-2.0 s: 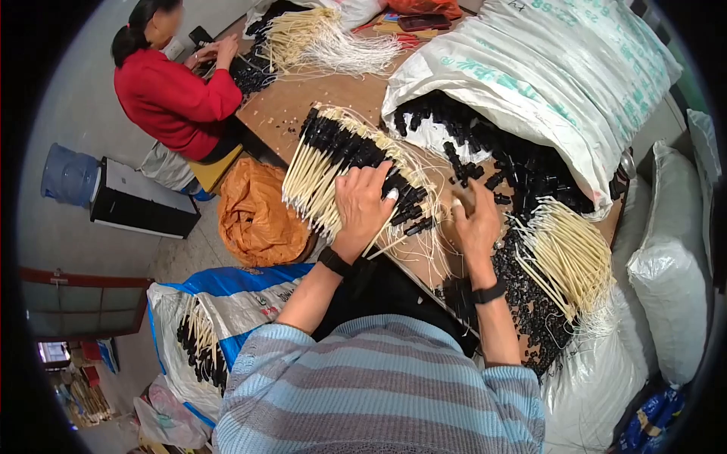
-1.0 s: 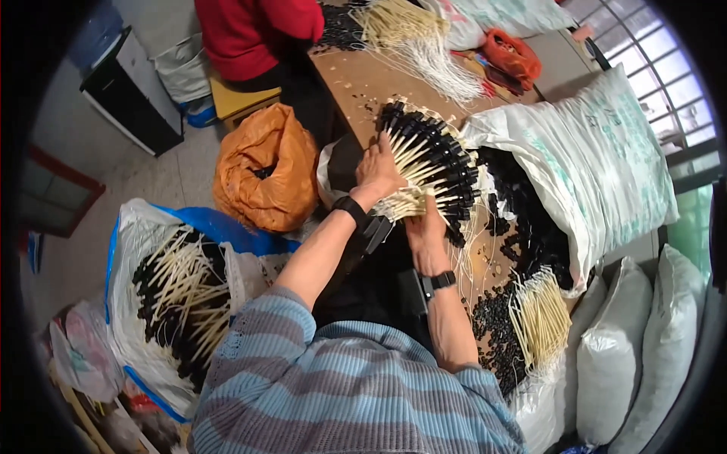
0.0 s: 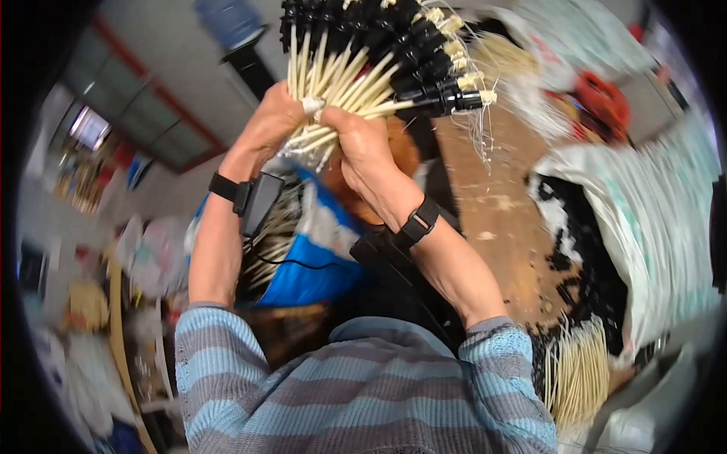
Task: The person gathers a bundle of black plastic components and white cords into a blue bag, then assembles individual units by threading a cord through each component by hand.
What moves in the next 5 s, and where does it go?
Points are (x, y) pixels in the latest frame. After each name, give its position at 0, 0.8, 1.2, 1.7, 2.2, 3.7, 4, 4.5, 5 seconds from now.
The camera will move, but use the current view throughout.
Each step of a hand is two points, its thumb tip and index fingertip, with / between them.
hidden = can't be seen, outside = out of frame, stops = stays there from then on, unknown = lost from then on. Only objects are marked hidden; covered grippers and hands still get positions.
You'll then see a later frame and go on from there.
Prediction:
bundle of assembled cream rods with black components: (369, 66) (261, 210) (274, 223) (272, 215) (275, 195) stops
left hand: (324, 101)/(328, 86) (242, 247)/(244, 217) (278, 217)/(282, 165) (272, 188)/(277, 160) (503, 263)/(518, 259) (418, 216)/(421, 195) (438, 205)/(438, 196) (457, 169)/(464, 153) (558, 280)/(582, 266)
right hand: (318, 114)/(318, 94) (241, 248)/(244, 246) (251, 283)/(262, 286) (285, 289)/(282, 283) (462, 326)/(484, 299) (476, 335)/(479, 326) (470, 337)/(472, 329) (480, 335)/(484, 327) (501, 359)/(506, 353)

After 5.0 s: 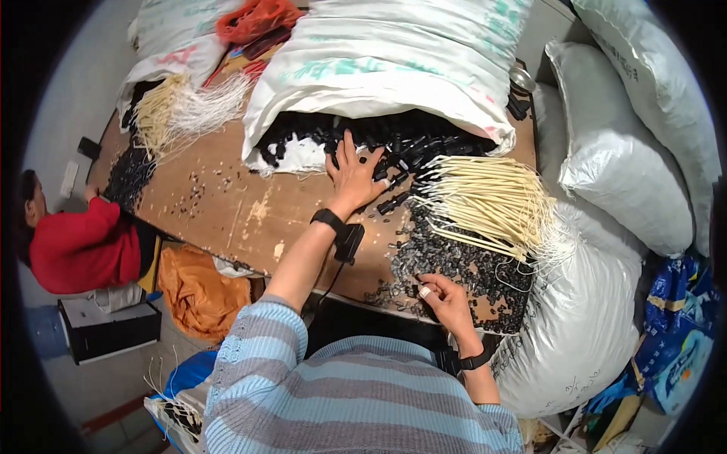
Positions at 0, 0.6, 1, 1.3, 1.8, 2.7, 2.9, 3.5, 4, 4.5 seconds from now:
cream rod with white cord: hidden hidden hidden hidden (448, 241) (429, 241) (421, 240) (431, 259) (387, 242) (357, 247)
black plastic tubular component: hidden hidden hidden hidden hidden (365, 214) (372, 220) (388, 245) (394, 236) (385, 243)
left hand: (382, 185)/(384, 151) (404, 160)/(419, 137) (463, 232)/(502, 218) (454, 209)/(486, 216) (391, 242)/(419, 237) (367, 220)/(373, 203) (368, 225)/(377, 210) (382, 242)/(401, 239) (392, 244)/(394, 238) (373, 249)/(388, 233)
right hand: (423, 289)/(421, 278) (515, 225)/(517, 215) (543, 192)/(542, 192) (541, 215)/(539, 208) (475, 260)/(478, 251) (447, 270)/(444, 260) (441, 269)/(436, 258) (447, 269)/(452, 247) (410, 268)/(413, 256) (425, 255)/(421, 247)

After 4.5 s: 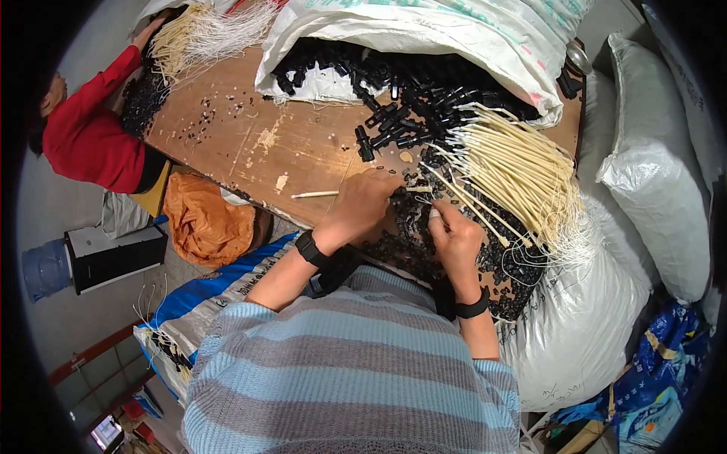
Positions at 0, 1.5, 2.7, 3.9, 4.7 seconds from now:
cream rod with white cord: (363, 192) (383, 195) (387, 207) (381, 207) (380, 221)
black plastic tubular component: (395, 192) (403, 192) (405, 209) (402, 212) (418, 228)
left hand: (381, 196)/(400, 182) (399, 202)/(413, 188) (398, 219)/(418, 201) (395, 216)/(405, 210) (348, 191)/(355, 175)
right hand: (435, 213)/(433, 204) (430, 218)/(430, 211) (418, 221)/(419, 209) (418, 221)/(419, 210) (430, 222)/(426, 224)

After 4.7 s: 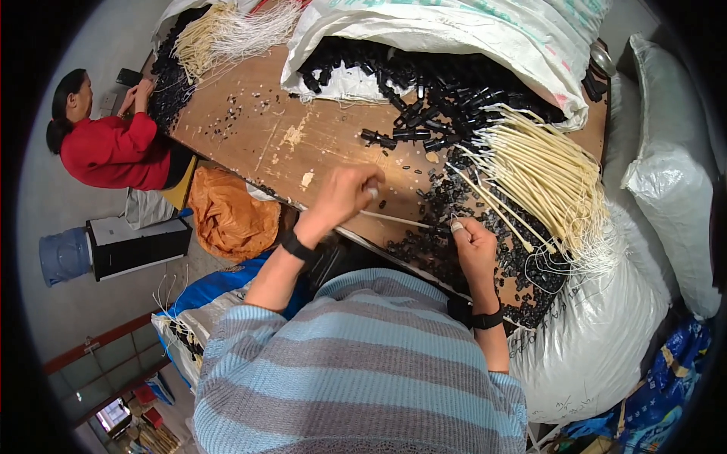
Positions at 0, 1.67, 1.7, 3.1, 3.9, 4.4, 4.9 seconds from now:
cream rod with white cord: (403, 221) (421, 205) (422, 205) (278, 179) stops
black plastic tubular component: (441, 229) (452, 216) (453, 215) (287, 147) stops
cream rod with white cord: (494, 209) (494, 209) (494, 209) (470, 189) (454, 217) (407, 189) (400, 203)
black plastic tubular component: hidden hidden hidden (397, 149) (427, 205) (418, 184) (425, 205)
left hand: (372, 191)/(380, 174) (439, 223)/(463, 208) (440, 221)/(462, 206) (390, 157)/(399, 140) (417, 202)/(440, 198) (423, 199)/(430, 185) (407, 207)/(429, 193)
right hand: (454, 224)/(450, 226) (472, 222)/(470, 210) (472, 223)/(472, 210) (502, 212)/(506, 206) (466, 216)/(478, 194) (427, 221)/(431, 207) (442, 213)/(443, 205)

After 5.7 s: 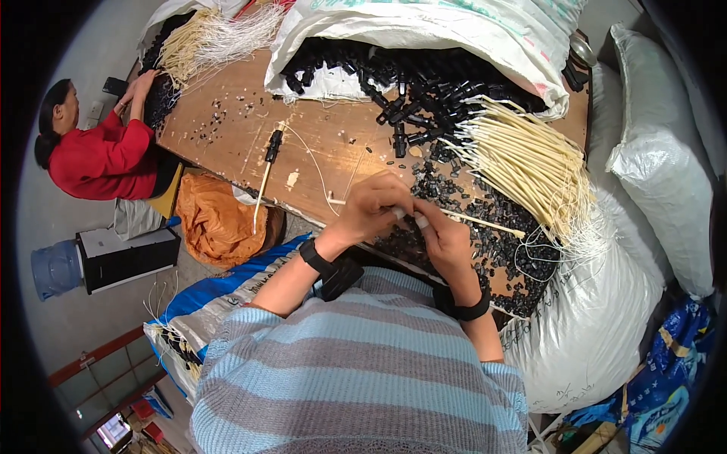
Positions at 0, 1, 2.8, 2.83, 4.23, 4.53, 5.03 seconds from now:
cream rod with white cord: (389, 209) (397, 214) (388, 206) (387, 206) (282, 181) stops
black plastic tubular component: (409, 212) hidden (423, 208) (427, 211) (291, 148) stops
cream rod with white cord: (477, 221) (477, 221) (477, 221) (477, 221) (438, 185) (428, 208) (396, 174)
black plastic tubular component: hidden hidden hidden hidden (393, 169) (410, 196) (388, 176)
left hand: (396, 212)/(406, 208) (425, 213)/(440, 207) (414, 217)/(428, 202) (416, 218)/(430, 203) (398, 176)/(399, 163) (405, 189)/(415, 188) (402, 192)/(406, 180)
right hand: (417, 217)/(414, 204) (433, 215)/(429, 212) (439, 219)/(437, 205) (438, 218)/(437, 204) (467, 220)/(463, 203) (446, 227)/(439, 206) (511, 223)/(502, 233)

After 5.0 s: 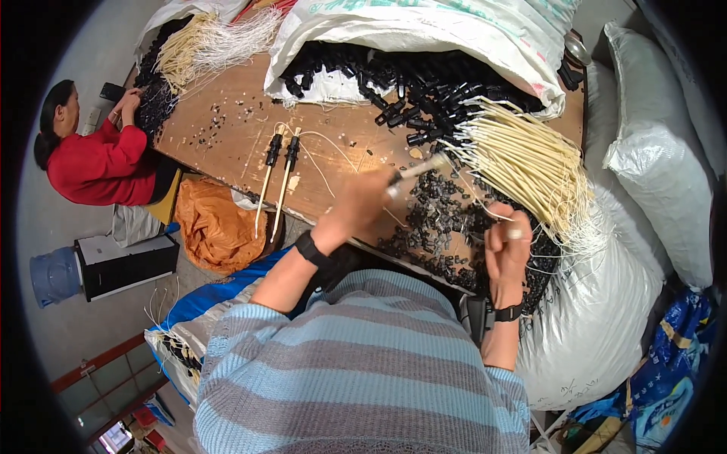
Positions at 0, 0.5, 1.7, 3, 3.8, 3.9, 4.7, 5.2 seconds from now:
cream rod with white cord: (398, 177) (417, 183) (408, 209) (423, 196) (431, 204) (429, 202) (294, 186) (294, 186)
black plastic tubular component: (390, 179) (418, 181) (412, 206) (428, 195) (430, 204) (429, 203) (302, 156) (302, 156)
left hand: (403, 195)/(408, 183) (421, 191)/(428, 190) (416, 210)/(424, 202) (437, 197)/(441, 179) (425, 213)/(441, 197) (424, 212)/(438, 198) (377, 163)/(383, 137) (403, 159)/(412, 145)
right hand: (512, 222)/(503, 232) (433, 221)/(439, 206) (432, 215)/(430, 203) (439, 201)/(435, 194) (454, 217)/(447, 200) (445, 215)/(445, 200) (470, 202)/(475, 199) (489, 211)/(492, 206)

